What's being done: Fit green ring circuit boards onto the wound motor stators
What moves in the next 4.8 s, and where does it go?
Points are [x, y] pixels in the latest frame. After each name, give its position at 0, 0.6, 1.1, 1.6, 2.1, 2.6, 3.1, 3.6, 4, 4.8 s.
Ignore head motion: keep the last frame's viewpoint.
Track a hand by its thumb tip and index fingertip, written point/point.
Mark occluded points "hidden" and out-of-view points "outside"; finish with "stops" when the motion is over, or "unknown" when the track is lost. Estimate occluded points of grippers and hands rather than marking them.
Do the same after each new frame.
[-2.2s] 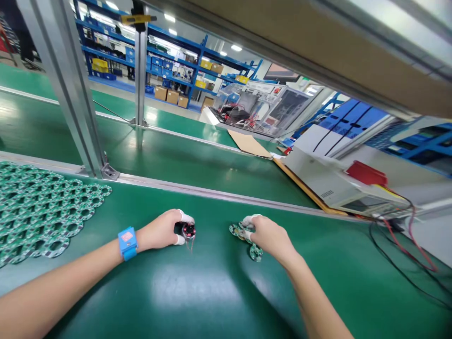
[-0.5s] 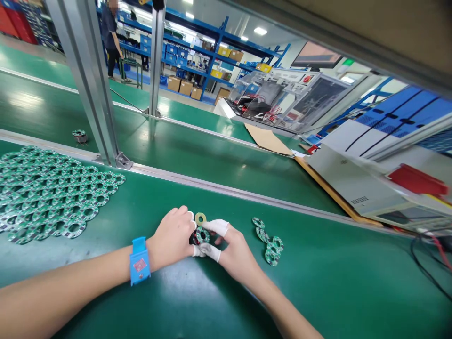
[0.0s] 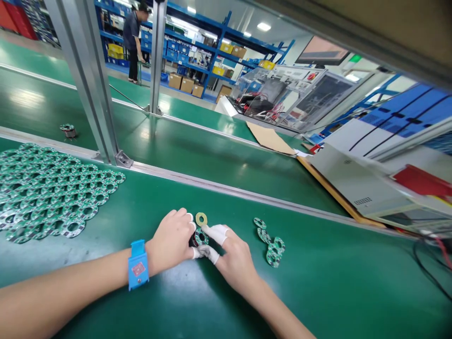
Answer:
wound motor stator: [199, 242] [204, 241] [203, 242] [198, 242] [189, 191] [117, 139] stops
green ring circuit board: [201, 237] [204, 236] [203, 237] [199, 237] [189, 187] [117, 134] stops
wound motor stator: hidden hidden outside outside [191, 318] [195, 241] [191, 237] [189, 235] [189, 235] [189, 228]
left hand: [199, 250]/[189, 239] [192, 249]/[197, 252] [195, 252]/[194, 256] [183, 227]/[198, 217] [191, 192]/[188, 188] [175, 218]/[192, 193] [189, 249]/[195, 239] [172, 232]/[192, 214] [179, 223]/[189, 215] [202, 241]/[194, 230]
right hand: [204, 245]/[199, 228] [200, 248]/[197, 229] [206, 248]/[198, 225] [218, 322]/[197, 326] [185, 331]/[177, 316] [193, 251]/[193, 230] [200, 276]/[185, 268] [204, 221]/[201, 206] [203, 227]/[200, 213] [205, 230]/[205, 214]

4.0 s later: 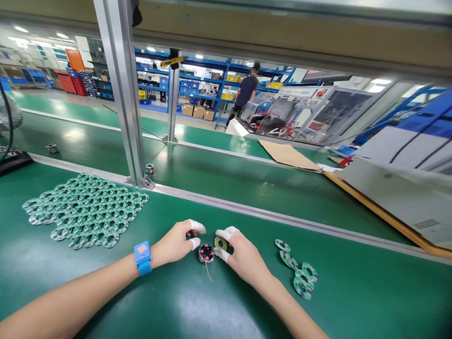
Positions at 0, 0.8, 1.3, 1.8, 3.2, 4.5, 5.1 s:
wound motor stator: [206, 253] [206, 246] [205, 254] [205, 253] [204, 255] [206, 256] [191, 176]
green ring circuit board with yellow back: [221, 244] [220, 240] [207, 250] [207, 250] [203, 252] [207, 254] [194, 174]
left hand: [196, 241]/[205, 234] [218, 258]/[210, 248] [212, 267]/[201, 252] [212, 264]/[201, 255] [215, 266]/[211, 258] [210, 276]/[215, 240] [204, 177]/[204, 173]
right hand: [220, 247]/[217, 233] [221, 247]/[220, 232] [210, 259]/[206, 244] [210, 259]/[204, 241] [215, 251]/[211, 254] [222, 254]/[217, 238] [221, 248]/[218, 228]

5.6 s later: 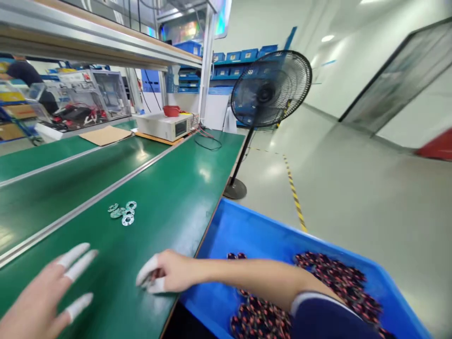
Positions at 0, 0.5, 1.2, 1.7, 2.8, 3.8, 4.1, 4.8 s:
strip of green ring boards: hidden hidden [12, 287] [32, 275] [45, 274] [42, 270] [47, 264] hidden
left hand: [79, 289]/[91, 256] outside outside outside/[2, 267] [24, 286]/[36, 286] [25, 279]/[33, 283] [34, 276]/[42, 276] outside
right hand: [146, 293]/[135, 292] outside [14, 291]/[36, 291] [44, 266]/[51, 272] [56, 261]/[58, 273] [53, 255]/[58, 263] [60, 252]/[61, 256] [41, 290]/[20, 291]

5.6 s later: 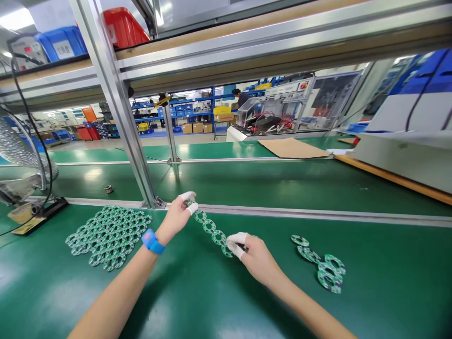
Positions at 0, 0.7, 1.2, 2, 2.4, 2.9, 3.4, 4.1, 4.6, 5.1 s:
strip of green ring boards: [210, 228] [226, 239] [226, 240] [229, 238] [231, 236] [229, 233] [229, 233] hidden hidden hidden
strip of green ring boards: hidden hidden hidden hidden hidden hidden hidden [202, 213] [216, 223] [217, 233]
left hand: [200, 207]/[202, 197] [214, 237]/[216, 242] [222, 234]/[222, 238] [217, 238]/[221, 245] [222, 242]/[224, 248] [226, 254]/[224, 250] unknown
right hand: [230, 243]/[225, 252] [238, 235]/[232, 231] [235, 238]/[232, 241] [242, 231]/[243, 239] [241, 231]/[233, 234] [244, 245]/[250, 259] [199, 267]/[192, 254] [224, 222]/[218, 224] [231, 224]/[225, 224] [228, 228]/[223, 236]

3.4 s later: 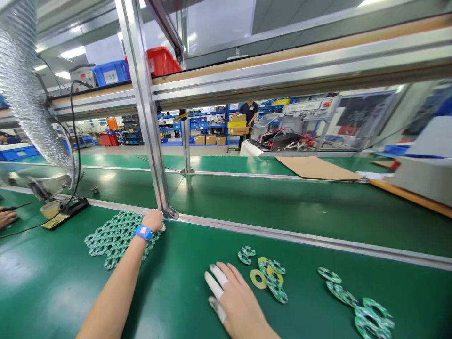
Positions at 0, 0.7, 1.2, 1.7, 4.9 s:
strip of green ring boards: hidden [218, 228] [233, 242] [233, 252] hidden
right hand: [213, 288]/[205, 272] [242, 241]/[234, 243] [249, 244]/[242, 244] [245, 249]/[240, 257] [245, 257]/[242, 261]

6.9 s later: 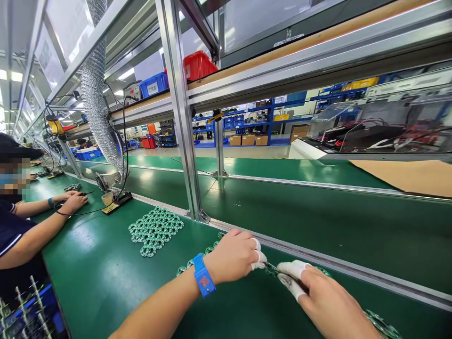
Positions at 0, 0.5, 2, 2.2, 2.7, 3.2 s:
strip of green ring boards: [270, 269] [271, 267] [276, 278] [284, 287] hidden hidden
strip of green ring boards: [200, 256] [200, 256] [200, 256] [200, 256] [205, 271] [257, 252]
left hand: [257, 263]/[254, 262] [260, 267]/[256, 269] [256, 268]/[265, 274] [260, 276]/[264, 276] [217, 253]/[225, 246] [239, 226]/[236, 216]
right hand: [293, 279]/[276, 273] [293, 275]/[277, 269] [283, 272]/[284, 283] [293, 279]/[295, 289] [239, 272]/[238, 252] [292, 267]/[286, 269]

